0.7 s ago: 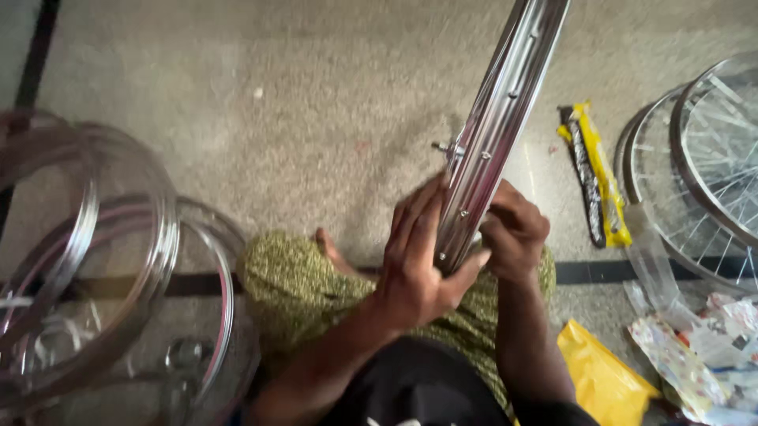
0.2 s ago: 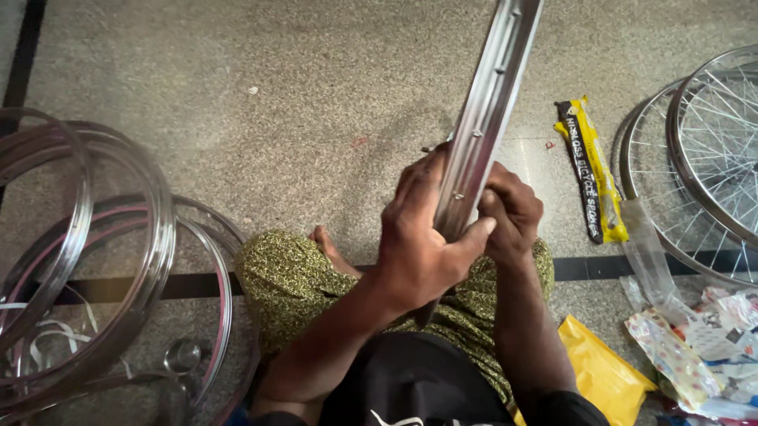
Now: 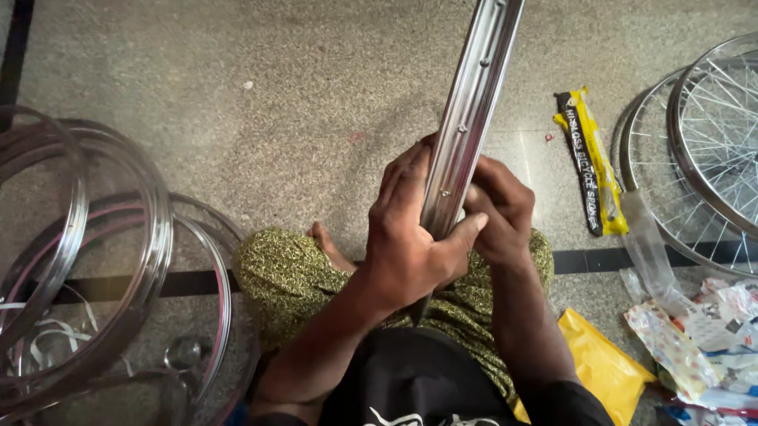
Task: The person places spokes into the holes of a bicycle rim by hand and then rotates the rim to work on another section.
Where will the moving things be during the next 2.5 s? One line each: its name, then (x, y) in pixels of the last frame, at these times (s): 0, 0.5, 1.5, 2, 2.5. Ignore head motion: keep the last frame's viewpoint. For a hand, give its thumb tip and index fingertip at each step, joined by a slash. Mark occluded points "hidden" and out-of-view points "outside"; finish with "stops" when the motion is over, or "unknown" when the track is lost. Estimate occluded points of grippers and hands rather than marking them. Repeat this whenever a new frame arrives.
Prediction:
chrome bicycle rim with hub and spokes: (465, 124) (487, 124) (483, 117) (467, 121) (478, 121)
left hand: (478, 222)/(438, 139) (499, 241)/(451, 146) (493, 247)/(434, 151) stops
right hand: (474, 192)/(465, 170) (490, 206)/(477, 191) (446, 219)/(453, 182) (464, 220)/(483, 180) (459, 208)/(456, 178)

